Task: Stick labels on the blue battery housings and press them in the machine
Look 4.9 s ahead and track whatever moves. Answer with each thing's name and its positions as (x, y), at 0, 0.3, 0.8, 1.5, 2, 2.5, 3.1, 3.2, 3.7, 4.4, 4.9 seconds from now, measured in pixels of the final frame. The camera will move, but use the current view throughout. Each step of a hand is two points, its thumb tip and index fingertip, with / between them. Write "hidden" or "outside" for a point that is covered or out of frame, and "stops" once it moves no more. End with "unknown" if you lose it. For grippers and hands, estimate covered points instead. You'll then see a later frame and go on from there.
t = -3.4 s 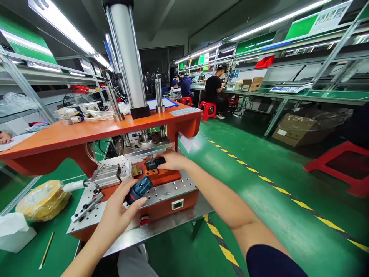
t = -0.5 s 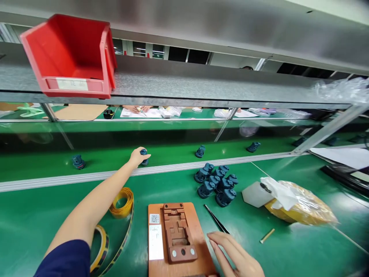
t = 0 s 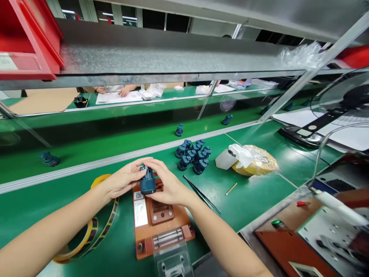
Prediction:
blue battery housing: (148, 180) (158, 197) stops
black tweezers: (201, 194) (201, 194) (201, 194) (202, 193) (212, 170) (138, 169) (152, 166) (163, 165) (173, 171) (172, 172) (168, 171)
yellow label roll: (89, 227) (89, 227) (89, 227) (96, 219) (95, 219) (91, 228) (90, 221) (88, 220) (82, 221) stops
clear hinged jig lid: (174, 262) (174, 262) (180, 275) (165, 217) stops
left hand: (149, 170)/(151, 158) (134, 212)/(136, 208) outside (117, 189)/(118, 182) (113, 186)/(111, 181) (106, 194)/(103, 196) (112, 183)/(108, 185) (117, 181)/(108, 180) (137, 205)/(137, 195) (163, 244)/(166, 226) (167, 244)/(167, 220)
right hand: (148, 193)/(145, 162) (160, 214)/(150, 183) (189, 192)/(185, 186) (205, 200)/(205, 196) (205, 181)/(200, 176) (127, 178)/(130, 174) (139, 176)/(144, 174) (149, 175)/(153, 174) (166, 182)/(168, 180) (166, 182)/(167, 181) (163, 181)/(166, 181)

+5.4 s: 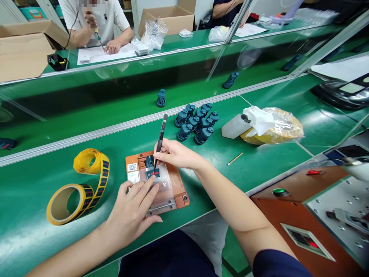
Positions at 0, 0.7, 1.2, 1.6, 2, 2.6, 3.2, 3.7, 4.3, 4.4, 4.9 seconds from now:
blue battery housing: (152, 168) (152, 168) (152, 168) (152, 168) (151, 171) (157, 163) (163, 170) (152, 180) (157, 174) (159, 172) (209, 180)
blue battery housing: (161, 98) (161, 98) (161, 98) (161, 98) (161, 98) (161, 98) (161, 98) (161, 98) (161, 98) (161, 98) (138, 96)
black tweezers: (160, 142) (190, 153) (202, 165) stops
clear hinged jig lid: (160, 189) (156, 187) (167, 235) (166, 235) (164, 243) (164, 250) stops
left hand: (161, 212)/(159, 185) (155, 199)/(144, 175) (149, 250)/(167, 242) (146, 239)/(163, 231) (140, 232)/(157, 227) (151, 155)/(152, 142) (160, 161)/(161, 146) (159, 156)/(156, 165) (162, 153)/(161, 158) (163, 155)/(164, 153) (146, 94)/(140, 87)
right hand: (152, 155)/(157, 154) (196, 160)/(192, 155) (169, 183)/(157, 179) (160, 177)/(151, 175) (152, 173)/(152, 162) (162, 178)/(164, 162) (170, 168)/(172, 175) (161, 181)/(151, 180) (154, 194)/(153, 167) (157, 192)/(159, 164) (209, 195)/(210, 175)

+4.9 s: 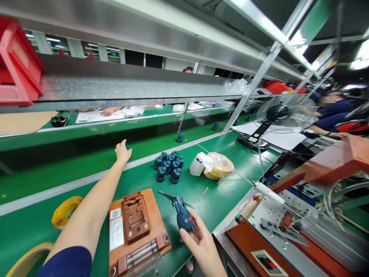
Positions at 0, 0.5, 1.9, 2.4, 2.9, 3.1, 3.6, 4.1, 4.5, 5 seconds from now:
blue battery housing: (183, 215) (192, 215) outside outside outside outside outside outside outside outside
blue battery housing: (127, 148) (150, 166) hidden hidden hidden hidden hidden hidden hidden hidden
left hand: (133, 146)/(128, 142) (152, 165)/(151, 160) outside outside unknown
right hand: (183, 228)/(184, 211) (192, 227)/(192, 212) unknown

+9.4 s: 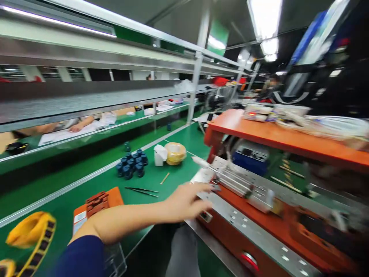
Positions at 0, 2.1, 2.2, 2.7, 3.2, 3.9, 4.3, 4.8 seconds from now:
blue battery housing: (127, 146) (112, 146) (104, 159) (92, 204) (95, 209) stops
black tweezers: (142, 191) (142, 191) (142, 191) (142, 191) (142, 191) (136, 190) (138, 177) (65, 182)
yellow label roll: (26, 246) (26, 246) (26, 246) (26, 246) (26, 246) (17, 265) (18, 268) (13, 275)
clear hinged jig lid: (114, 260) (114, 260) (114, 260) (114, 260) (105, 265) (97, 222) stops
left hand: (212, 206)/(210, 189) (114, 144)/(113, 143) (106, 154)/(106, 152) (62, 211)/(70, 203) outside/(80, 274) (35, 224)/(43, 216) (55, 217)/(55, 214) (27, 226)/(22, 233)

